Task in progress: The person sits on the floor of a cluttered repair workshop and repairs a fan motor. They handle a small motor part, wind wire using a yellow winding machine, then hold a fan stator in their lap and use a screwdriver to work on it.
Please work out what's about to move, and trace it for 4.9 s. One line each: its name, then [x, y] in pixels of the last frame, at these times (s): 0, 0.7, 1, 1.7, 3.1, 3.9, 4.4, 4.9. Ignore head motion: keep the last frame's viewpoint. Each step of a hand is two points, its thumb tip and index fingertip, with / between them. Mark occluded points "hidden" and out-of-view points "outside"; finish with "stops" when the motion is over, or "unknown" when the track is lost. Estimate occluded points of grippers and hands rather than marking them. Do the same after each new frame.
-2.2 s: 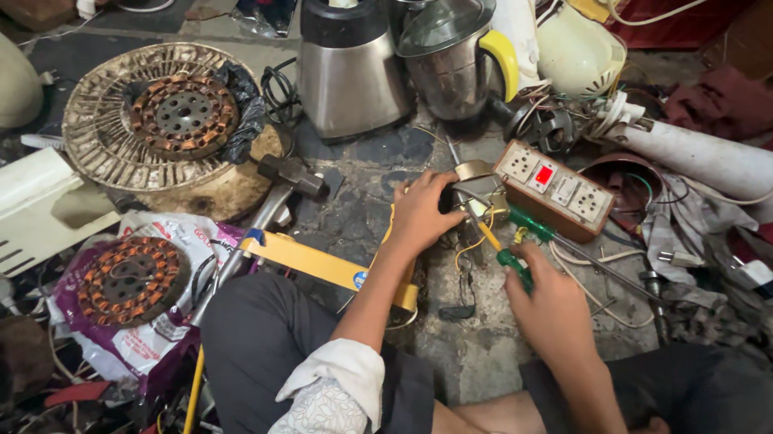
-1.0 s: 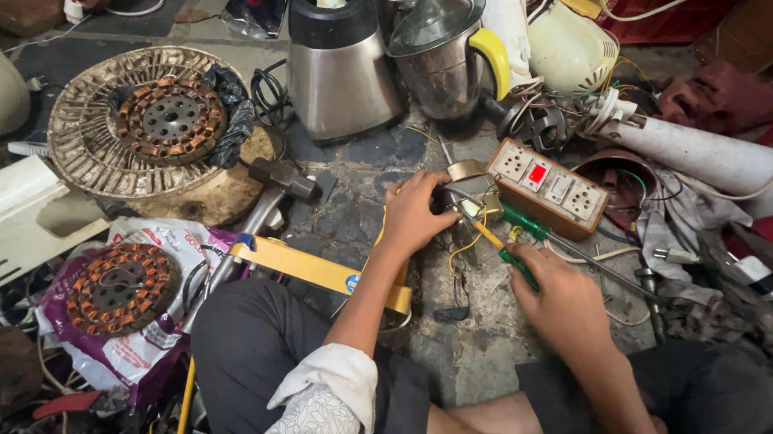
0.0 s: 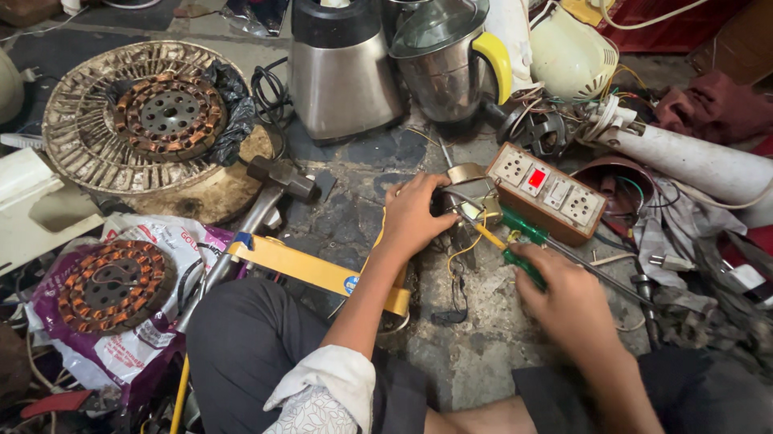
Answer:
green-handled screwdriver with yellow shaft: [506, 250] [493, 257] [495, 268] [520, 301] [549, 240] [314, 366] [396, 403] [410, 398]
brass-colored fan motor with yellow mount: [464, 194] [465, 196] [466, 198] [463, 192] [514, 214] [243, 417] [237, 417] [246, 409]
left hand: [456, 220]/[445, 182] [439, 217]/[444, 171] [447, 220]/[447, 172] [447, 226]/[437, 163] [486, 259]/[519, 159] [307, 424]/[147, 425] [310, 421]/[158, 433] [316, 414]/[167, 428]
right hand: [517, 274]/[518, 249] [497, 281]/[504, 270] [498, 289]/[509, 279] [510, 314]/[492, 316] [518, 257]/[505, 229] [327, 385]/[311, 346] [423, 413]/[410, 368] [444, 414]/[419, 362]

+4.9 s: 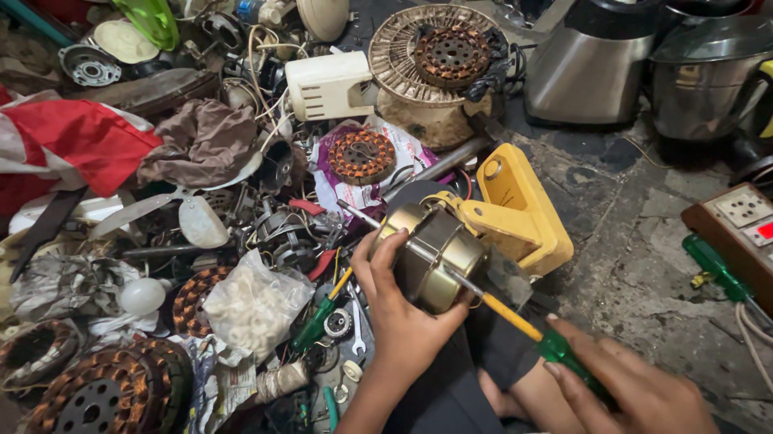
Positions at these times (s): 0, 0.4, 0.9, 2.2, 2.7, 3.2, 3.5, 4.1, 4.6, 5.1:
green-handled screwdriver with yellow shaft: [540, 338] [541, 328] [547, 328] [516, 341] [578, 316] [560, 295] stops
brass-colored fan motor with yellow mount: [435, 257] [433, 255] [434, 254] [427, 250] [469, 276] [449, 276] [450, 277] [433, 277] [622, 282] [750, 408]
left hand: [468, 296]/[397, 232] [468, 294]/[396, 231] [464, 296]/[399, 228] [451, 294]/[403, 222] [474, 316]/[437, 236] [394, 216]/[403, 199] [397, 200]/[404, 207] [356, 204]/[371, 208] [561, 192]/[559, 215] [690, 324]/[685, 343]
right hand: [559, 374]/[558, 320] [565, 366]/[560, 308] [575, 362]/[570, 307] [541, 350]/[522, 377] [572, 342]/[605, 301] [457, 317]/[495, 249] [456, 319]/[493, 252] [420, 328]/[482, 263] [543, 330]/[620, 274] outside

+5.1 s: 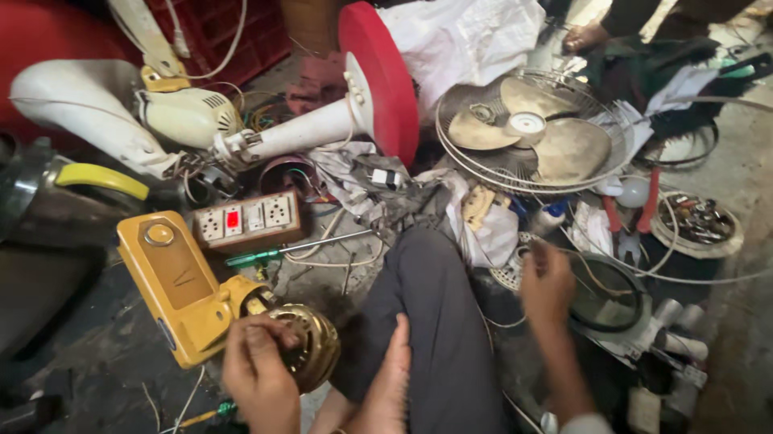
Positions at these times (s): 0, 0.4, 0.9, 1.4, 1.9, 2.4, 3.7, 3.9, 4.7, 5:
brass-colored fan motor with yellow mount: [297, 345] [324, 353] [319, 352] [277, 374] [277, 374] [277, 374] [277, 374] [277, 374] hidden hidden
round cream slotted motor cover: [517, 262] [524, 263] [456, 308] [344, 389] [344, 413] outside [325, 337] [325, 337] [328, 331] [333, 324]
left hand: [256, 325]/[276, 328] [291, 349]/[309, 346] [302, 363]/[298, 351] [347, 408]/[339, 368] [348, 433]/[311, 383] outside/[357, 411] [316, 345]/[290, 324] [313, 347]/[289, 324] [319, 339]/[293, 318] [323, 333]/[296, 314]
right hand: [517, 256]/[523, 242] [521, 269]/[535, 250] [477, 314]/[489, 278] [431, 346]/[418, 298] [409, 362]/[393, 319] [413, 406]/[393, 371] [374, 307]/[363, 279] [363, 304]/[360, 278] [365, 340]/[358, 264] [371, 331]/[355, 256]

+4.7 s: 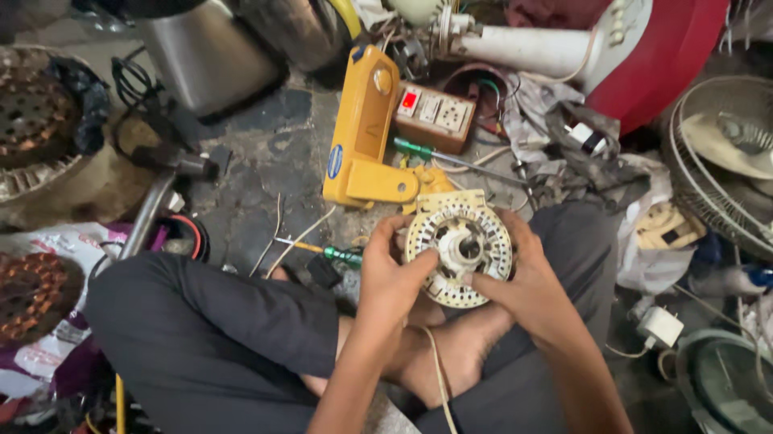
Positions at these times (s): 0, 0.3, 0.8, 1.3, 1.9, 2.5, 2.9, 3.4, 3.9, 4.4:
green-handled screwdriver with yellow shaft: [322, 250] [322, 250] [322, 250] [322, 250] [337, 252] [340, 225] [341, 203] [528, 156] [517, 177] [517, 175]
round cream slotted motor cover: [458, 251] [457, 248] [445, 241] [459, 242] [459, 245] [459, 245] [459, 245] [464, 250] [475, 259] [475, 258]
left hand: [436, 252]/[420, 221] [437, 250]/[419, 219] [421, 246]/[412, 215] [404, 241]/[393, 227] [330, 253]/[340, 241] [328, 243]/[331, 222] [362, 209]/[343, 184] [478, 245]/[465, 156] [468, 305]/[455, 212] [469, 303]/[461, 212]
right hand: [471, 280]/[502, 210] [473, 276]/[500, 201] [465, 255]/[483, 206] [488, 244]/[496, 215] [547, 248]/[551, 235] [533, 248]/[537, 232] [537, 252]/[544, 237] [570, 119]/[635, 54] [558, 141]/[598, 87] [554, 137]/[592, 91]

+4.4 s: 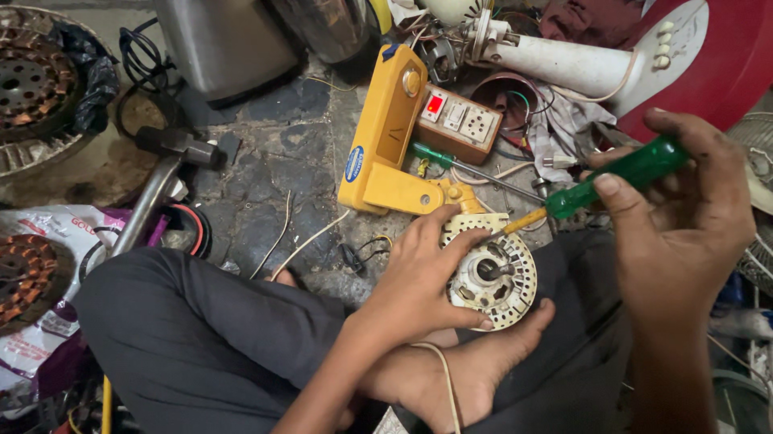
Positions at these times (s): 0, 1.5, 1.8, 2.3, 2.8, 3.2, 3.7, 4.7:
green-handled screwdriver with yellow shaft: [558, 206] [533, 223] [529, 210] [526, 207] [521, 212] [526, 213] [534, 216] [535, 232]
round cream slotted motor cover: [486, 275] [475, 263] [478, 260] [480, 260] [480, 259] [478, 261] [477, 263] [485, 268]
left hand: [485, 329]/[486, 233] [450, 276]/[431, 223] [442, 270]/[438, 248] [418, 255]/[413, 241] [425, 250]/[424, 234] [439, 248]/[436, 232] [442, 259]/[438, 241] [449, 259]/[445, 241]
right hand: [604, 170]/[654, 127] [527, 213]/[552, 153] [526, 205]/[542, 145] [539, 206]/[539, 138] [527, 222]/[509, 161] [533, 221]/[535, 161] [549, 220]/[533, 174] [557, 246]/[558, 206]

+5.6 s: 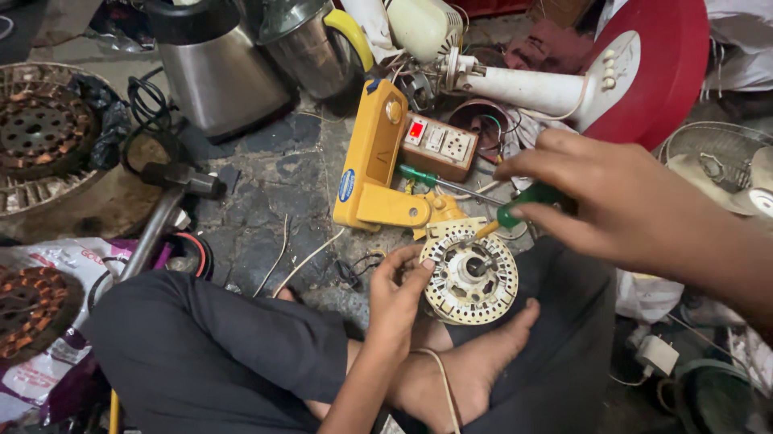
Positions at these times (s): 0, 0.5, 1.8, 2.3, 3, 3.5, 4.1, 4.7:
left hand: [431, 264]/[428, 251] [435, 262]/[430, 249] [441, 262]/[436, 251] [441, 261]/[434, 250] [441, 264]/[434, 250] [435, 265]/[430, 253] [422, 277]/[417, 267] [435, 280]/[428, 272]
right hand: [525, 224]/[503, 170] [519, 227]/[501, 178] [559, 230]/[552, 200] [508, 219]/[505, 170] [524, 229]/[514, 180] [524, 227]/[511, 170] [525, 228]/[513, 173] [522, 224]/[517, 171]

